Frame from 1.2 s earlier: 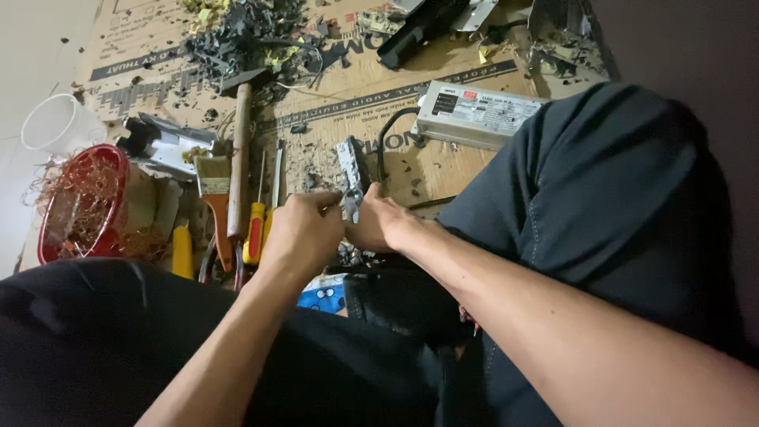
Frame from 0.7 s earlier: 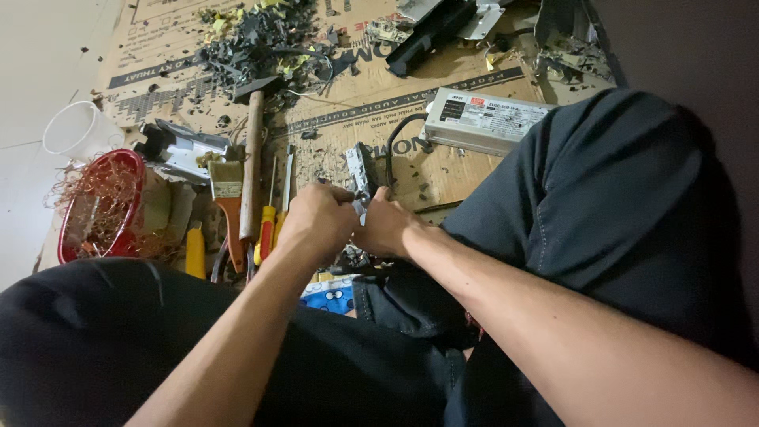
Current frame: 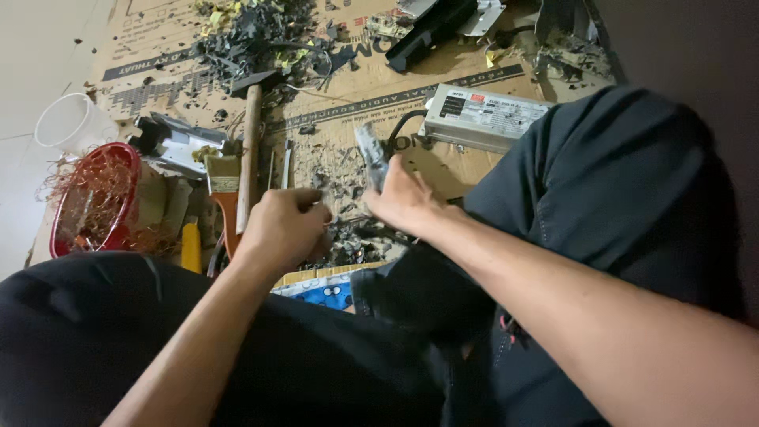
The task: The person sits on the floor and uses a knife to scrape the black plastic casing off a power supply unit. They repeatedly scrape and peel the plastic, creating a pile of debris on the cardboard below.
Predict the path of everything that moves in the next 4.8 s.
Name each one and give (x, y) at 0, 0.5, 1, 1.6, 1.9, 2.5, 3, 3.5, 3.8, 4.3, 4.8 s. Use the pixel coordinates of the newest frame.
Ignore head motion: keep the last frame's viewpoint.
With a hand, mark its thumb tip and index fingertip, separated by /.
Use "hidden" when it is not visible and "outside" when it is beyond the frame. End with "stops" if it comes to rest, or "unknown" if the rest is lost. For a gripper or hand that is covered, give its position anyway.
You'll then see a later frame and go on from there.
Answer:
gray potted power supply circuit board: (374, 159) (359, 174) (355, 181) (344, 184) (348, 177) (349, 177) (346, 177) (346, 176) (345, 180) (355, 176) (362, 170)
left hand: (324, 212)/(331, 205) (354, 195)/(360, 188) (343, 209)/(350, 196) (337, 208)/(345, 201) (341, 213)/(348, 203) (344, 208)/(351, 202) (349, 209)/(352, 201) (329, 195)/(335, 187) (338, 211)/(347, 204) (340, 204)/(349, 199) (349, 194)/(357, 190)
right hand: (376, 175)/(389, 174) (346, 194)/(374, 194) (359, 179)/(377, 192) (358, 219)/(379, 206) (360, 218)/(382, 206) (350, 208)/(378, 191) (361, 215)/(382, 197) (362, 217)/(384, 195) (359, 208)/(380, 197) (386, 175)/(390, 195) (354, 209)/(395, 182)

